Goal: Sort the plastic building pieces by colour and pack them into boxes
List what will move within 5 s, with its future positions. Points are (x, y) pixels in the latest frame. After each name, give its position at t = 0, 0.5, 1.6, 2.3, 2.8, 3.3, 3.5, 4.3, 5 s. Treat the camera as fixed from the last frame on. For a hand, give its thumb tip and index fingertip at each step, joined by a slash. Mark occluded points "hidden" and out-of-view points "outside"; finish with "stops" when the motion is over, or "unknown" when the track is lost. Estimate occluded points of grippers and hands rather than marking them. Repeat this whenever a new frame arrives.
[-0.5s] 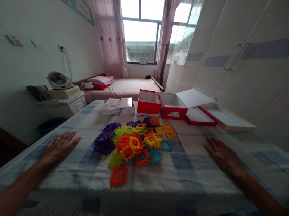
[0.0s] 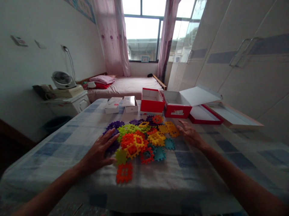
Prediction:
pile of colourful plastic building pieces: (138, 140) (137, 138) (140, 139) (140, 137) (140, 137) (140, 137) (140, 137) (140, 137) (147, 142)
orange window tile: (124, 173) (124, 173) hidden (132, 168) (135, 159) (142, 133) hidden hidden hidden
bunch of purple pieces: (113, 136) (113, 136) (113, 136) (113, 136) (113, 136) (113, 136) (113, 136) (113, 135) (159, 122)
left hand: (116, 157)/(118, 135) (152, 143)/(153, 126) (149, 162)/(158, 149) (135, 176)/(142, 159) (133, 159)/(140, 156) (141, 129)/(145, 124) (154, 130)/(158, 122) (118, 128)/(110, 121) (164, 126)/(161, 118)
right hand: (180, 126)/(179, 121) (168, 127)/(166, 122) (170, 127)/(166, 124) (171, 127)/(168, 123) stops

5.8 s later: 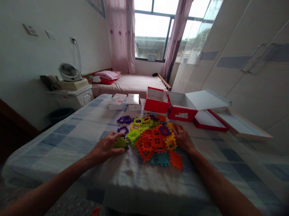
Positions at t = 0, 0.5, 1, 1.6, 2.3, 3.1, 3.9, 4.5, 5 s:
pile of colourful plastic building pieces: (149, 139) (149, 139) (149, 139) (149, 139) (154, 140) stops
lime green gear piece: (120, 144) (152, 118) hidden hidden hidden hidden hidden hidden hidden
solid orange toothed tile: (176, 160) (176, 160) (172, 145) (167, 130) (170, 133) stops
left hand: (124, 148)/(125, 134) (154, 124)/(151, 113) (182, 168)/(180, 165) (170, 136)/(174, 127) (139, 134)/(145, 127) (168, 127)/(169, 123) (147, 119)/(147, 119) (143, 114)/(145, 117) (141, 113)/(144, 117)
right hand: (174, 128)/(172, 124) (174, 128)/(172, 124) (176, 128)/(173, 123) (177, 128)/(174, 123) (177, 127)/(172, 123) (175, 127)/(171, 124) (177, 126)/(172, 124) (163, 115)/(160, 116) (181, 121)/(175, 122)

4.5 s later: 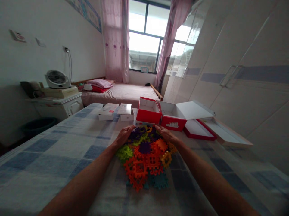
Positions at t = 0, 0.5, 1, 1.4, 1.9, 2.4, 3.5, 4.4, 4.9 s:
right hand: (156, 126)/(152, 127) (173, 132)/(167, 133) (170, 133)/(166, 135) (170, 134)/(165, 135) (169, 134)/(165, 135) (169, 135)/(164, 136) stops

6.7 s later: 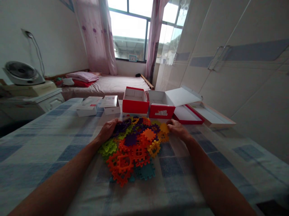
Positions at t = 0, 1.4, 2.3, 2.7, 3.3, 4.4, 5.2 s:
purple toothed tile: (156, 128) (181, 138) (195, 139) (191, 137) (166, 147) stops
yellow toothed tile: (164, 131) (197, 144) (222, 139) (230, 142) stops
pair of yellow toothed pieces: hidden (157, 131) (157, 131) (157, 131) (157, 130) (176, 127) (184, 125)
right hand: (168, 126)/(166, 126) (198, 142)/(192, 139) (220, 134)/(223, 130) (188, 141)/(188, 136) (154, 132)/(158, 130) (181, 124)/(180, 127) (183, 126)/(182, 118)

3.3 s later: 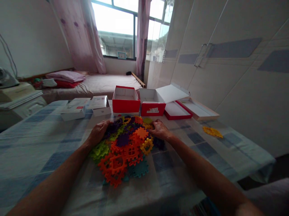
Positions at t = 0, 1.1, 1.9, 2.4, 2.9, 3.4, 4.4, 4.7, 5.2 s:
pair of yellow toothed pieces: (149, 127) (168, 123) (174, 120) (206, 128) (203, 129) stops
yellow open-frame piece: (147, 146) (147, 146) (147, 146) (147, 146) (146, 143) (159, 126) (210, 123) (207, 124) (199, 126)
left hand: (110, 122)/(114, 125) (110, 121)/(114, 125) (110, 122)/(113, 124) (109, 122)/(113, 125) (109, 122)/(114, 124) (110, 122)/(114, 124) (110, 122)/(113, 125) (110, 122)/(113, 125) (117, 125)/(120, 121)
right hand: (147, 130)/(151, 128) (172, 120)/(172, 122) (174, 121)/(173, 114) (181, 124)/(179, 120) (149, 140)/(148, 133) (161, 124)/(159, 124) (209, 121)/(208, 122) (210, 123)/(211, 121) (139, 145)/(133, 139)

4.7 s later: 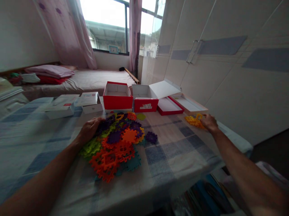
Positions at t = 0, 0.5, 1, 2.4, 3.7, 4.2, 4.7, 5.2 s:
yellow open-frame piece: (197, 118) (190, 120) (190, 120) (190, 120) hidden hidden hidden hidden
yellow toothed frame pieces: hidden hidden (134, 133) (146, 119) (186, 123) stops
solid yellow gear piece: hidden hidden hidden (137, 137) (138, 133) (133, 132) (135, 133) (140, 126)
left hand: (102, 119)/(106, 122) (109, 122)/(112, 117) (125, 140)/(131, 128) (121, 134)/(126, 126) stops
right hand: (200, 118)/(201, 115) (132, 140)/(126, 135) (138, 140)/(134, 126) (148, 119)/(150, 117) (139, 137)/(139, 130) (136, 133)/(135, 133) (136, 135)/(135, 132) (143, 129)/(143, 128)

